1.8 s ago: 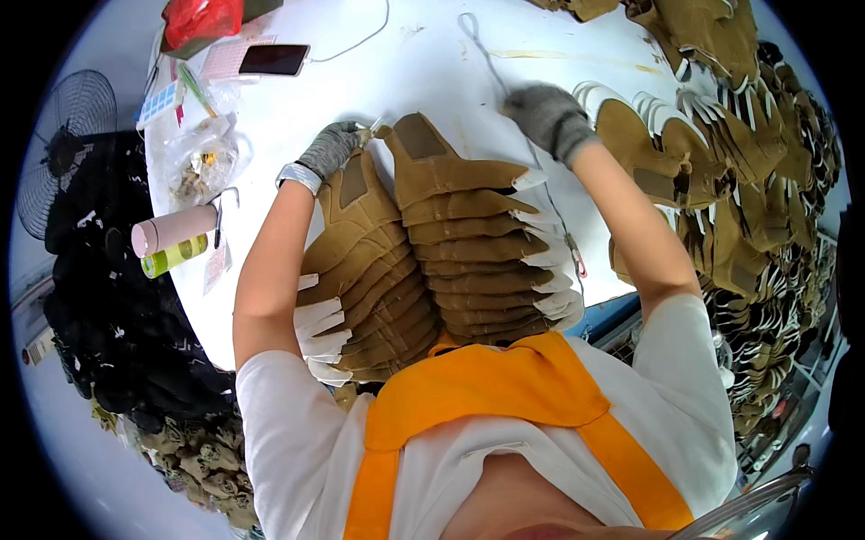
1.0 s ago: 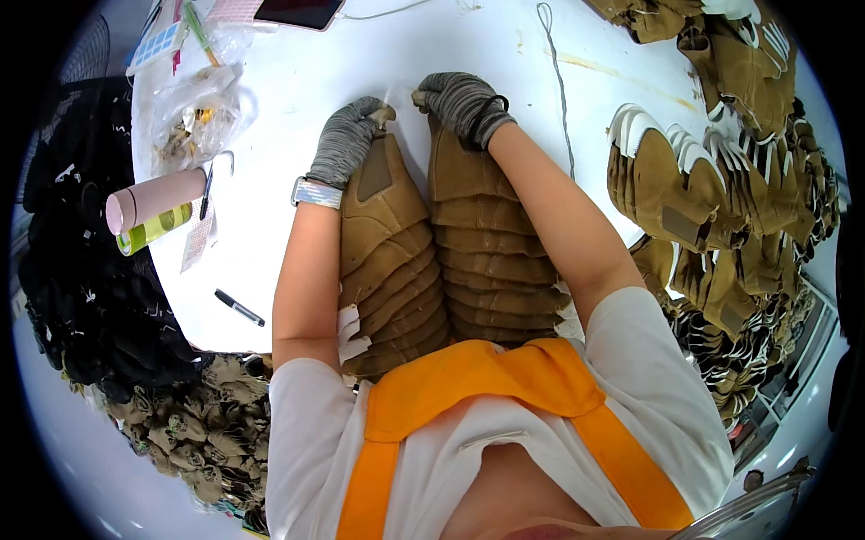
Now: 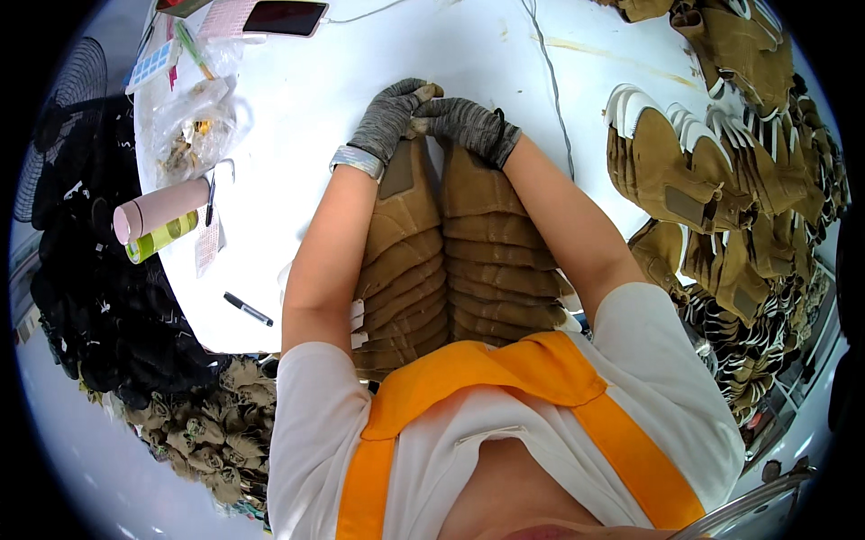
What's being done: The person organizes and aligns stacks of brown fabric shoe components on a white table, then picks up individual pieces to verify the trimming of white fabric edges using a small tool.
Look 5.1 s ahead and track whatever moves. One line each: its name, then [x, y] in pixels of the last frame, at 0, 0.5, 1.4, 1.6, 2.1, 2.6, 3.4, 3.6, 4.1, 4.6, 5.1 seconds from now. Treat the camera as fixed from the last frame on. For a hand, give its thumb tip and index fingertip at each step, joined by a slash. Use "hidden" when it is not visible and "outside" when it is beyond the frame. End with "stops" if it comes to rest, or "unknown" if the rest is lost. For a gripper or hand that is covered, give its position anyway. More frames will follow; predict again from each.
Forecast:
left hand: [430, 84]/[434, 90] [413, 131]/[401, 124] [414, 121]/[414, 117] [418, 122]/[420, 121] [424, 120]/[429, 119] [421, 116]/[422, 129] [398, 125]/[389, 120] [397, 124]/[390, 122] [397, 122]/[395, 120] [402, 121]/[394, 110] [411, 130]/[409, 132]
right hand: [415, 124]/[405, 119] [419, 111]/[416, 111] [410, 115]/[399, 110] [404, 108]/[402, 104] [406, 104]/[405, 106] [429, 104]/[439, 98] [411, 125]/[394, 118] [409, 111]/[395, 98] [394, 101]/[392, 102] [432, 105]/[424, 112] [440, 104]/[443, 108]

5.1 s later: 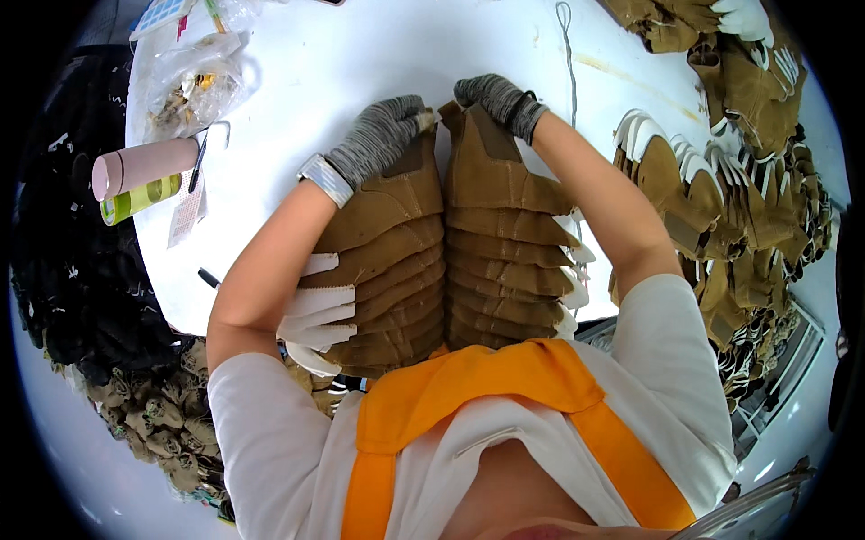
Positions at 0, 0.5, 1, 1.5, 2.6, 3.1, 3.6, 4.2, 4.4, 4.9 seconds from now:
left hand: [433, 117]/[429, 120] [403, 101]/[399, 101] [418, 110]/[418, 100] [434, 103]/[432, 98] [425, 100]/[427, 106] [422, 107]/[407, 87] [427, 115]/[405, 84] [420, 112]/[398, 84] [429, 120]/[412, 114] [442, 123]/[437, 107]
right hand: [458, 98]/[460, 102] [415, 104]/[417, 102] [423, 97]/[430, 99] [429, 79]/[433, 85] [436, 106]/[444, 96] [439, 102]/[442, 92] [445, 107]/[442, 105] [437, 110]/[431, 108] [436, 109]/[431, 107] [452, 102]/[444, 98]

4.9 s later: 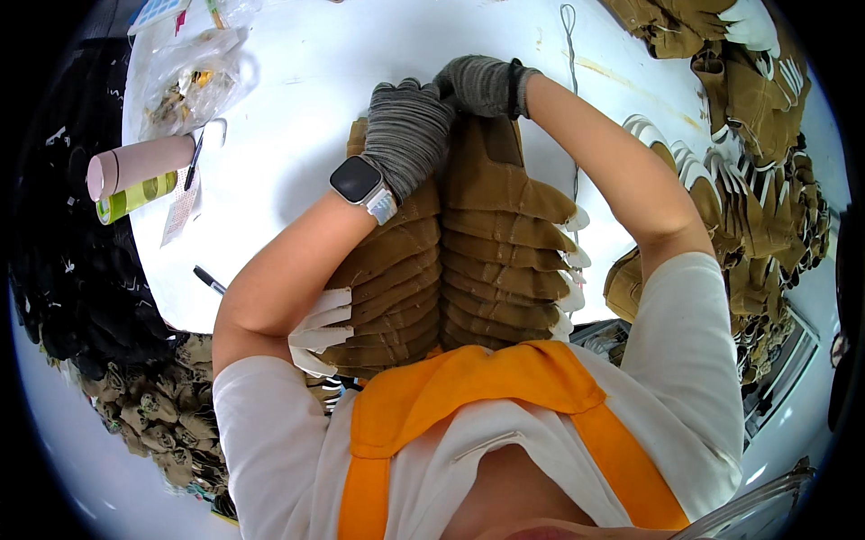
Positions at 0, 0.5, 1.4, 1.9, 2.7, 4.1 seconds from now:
left hand: [441, 126]/[437, 109] [418, 120]/[408, 121] [437, 126]/[417, 121] [441, 132]/[432, 120] [441, 144]/[431, 116] [328, 192]/[354, 181]
right hand: [452, 104]/[444, 100] [454, 102]/[444, 100] [433, 101]/[441, 100] [433, 103]/[444, 99] [469, 140]/[461, 120] [448, 115]/[460, 103]

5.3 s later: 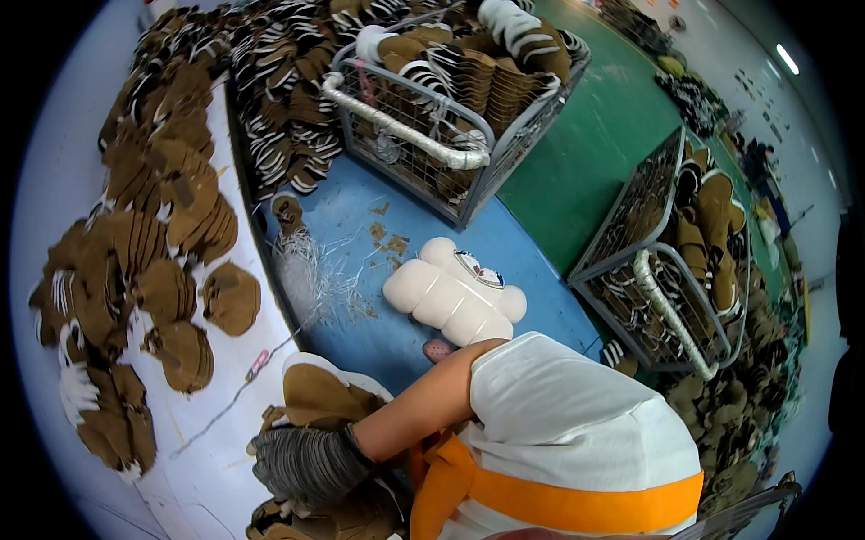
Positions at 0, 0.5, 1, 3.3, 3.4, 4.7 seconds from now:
bundle of brown shoe uppers: [331, 452] [339, 5] [454, 26] hidden hidden hidden
left hand: [310, 455]/[295, 444] [234, 73]/[231, 37] [437, 306]/[431, 294] [403, 475]/[357, 473] [391, 461]/[352, 461] [318, 511]/[316, 532]
right hand: [304, 505]/[289, 484] outside [463, 144]/[463, 142] [414, 353]/[421, 354] [387, 350]/[396, 354] [134, 460]/[121, 447]

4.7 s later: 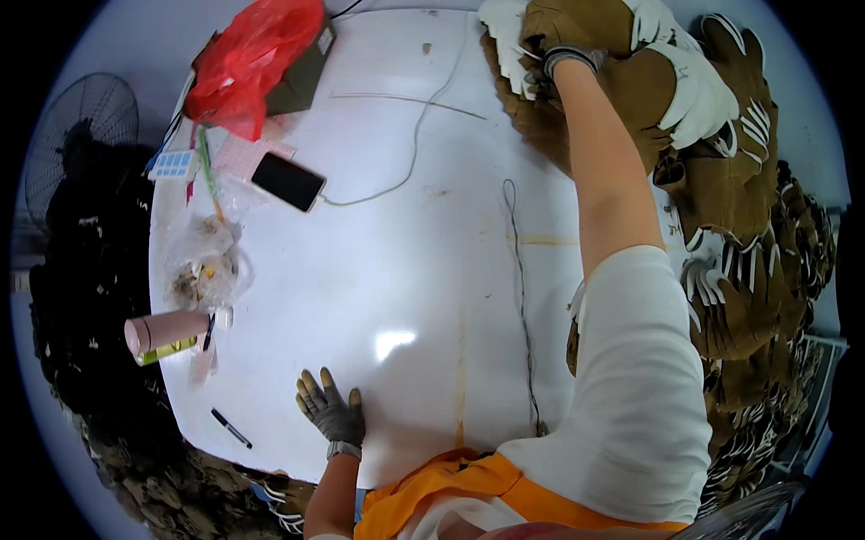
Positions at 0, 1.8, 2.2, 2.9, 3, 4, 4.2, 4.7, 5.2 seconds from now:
bundle of brown shoe uppers with white tie: [608, 74] [398, 492] [398, 431] [397, 409] [400, 395] [394, 410] [392, 383] [390, 503] outside
left hand: [352, 392]/[322, 370] [404, 476]/[399, 448] [375, 493]/[371, 466] [343, 461]/[366, 440] [349, 449]/[370, 427] [377, 446]/[384, 435] [370, 443]/[378, 429] [308, 526]/[323, 511] outside
right hand: [533, 86]/[556, 70] outside/[279, 536] [406, 496]/[407, 487] [487, 408]/[515, 385] [488, 397]/[517, 372] [429, 457]/[437, 442] [442, 435]/[476, 412] [486, 508]/[486, 499] outside

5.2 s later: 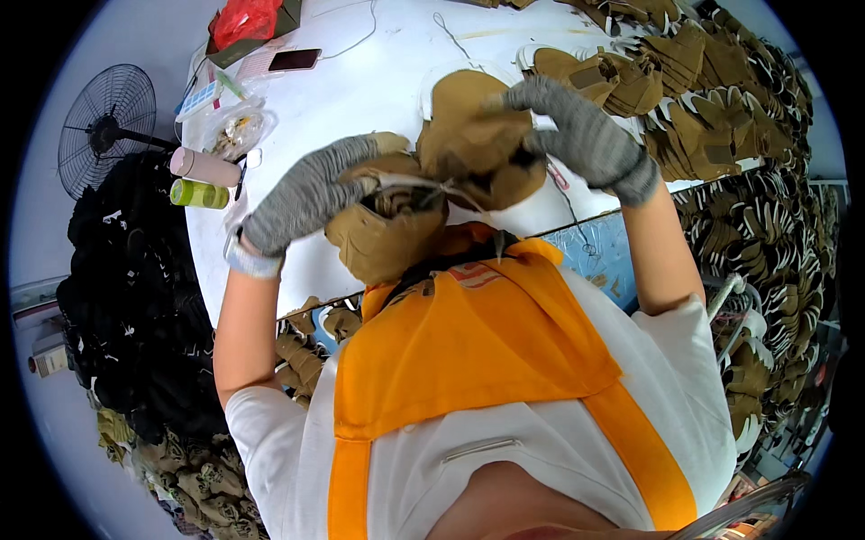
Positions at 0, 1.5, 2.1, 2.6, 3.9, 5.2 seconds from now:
bundle of brown shoe uppers with white tie: [435, 182] [352, 96] [346, 109] [354, 125] [375, 134] [418, 138]
left hand: [380, 175]/[388, 156] [285, 83]/[263, 66] [258, 97]/[250, 62] [356, 97]/[358, 38] [354, 140]/[322, 83] [453, 169]/[428, 106]
right hand: [521, 136]/[500, 103] [412, 14]/[422, 5] [451, 104]/[440, 107] [438, 110]/[433, 111] [406, 107]/[435, 67] [465, 117]/[460, 139]

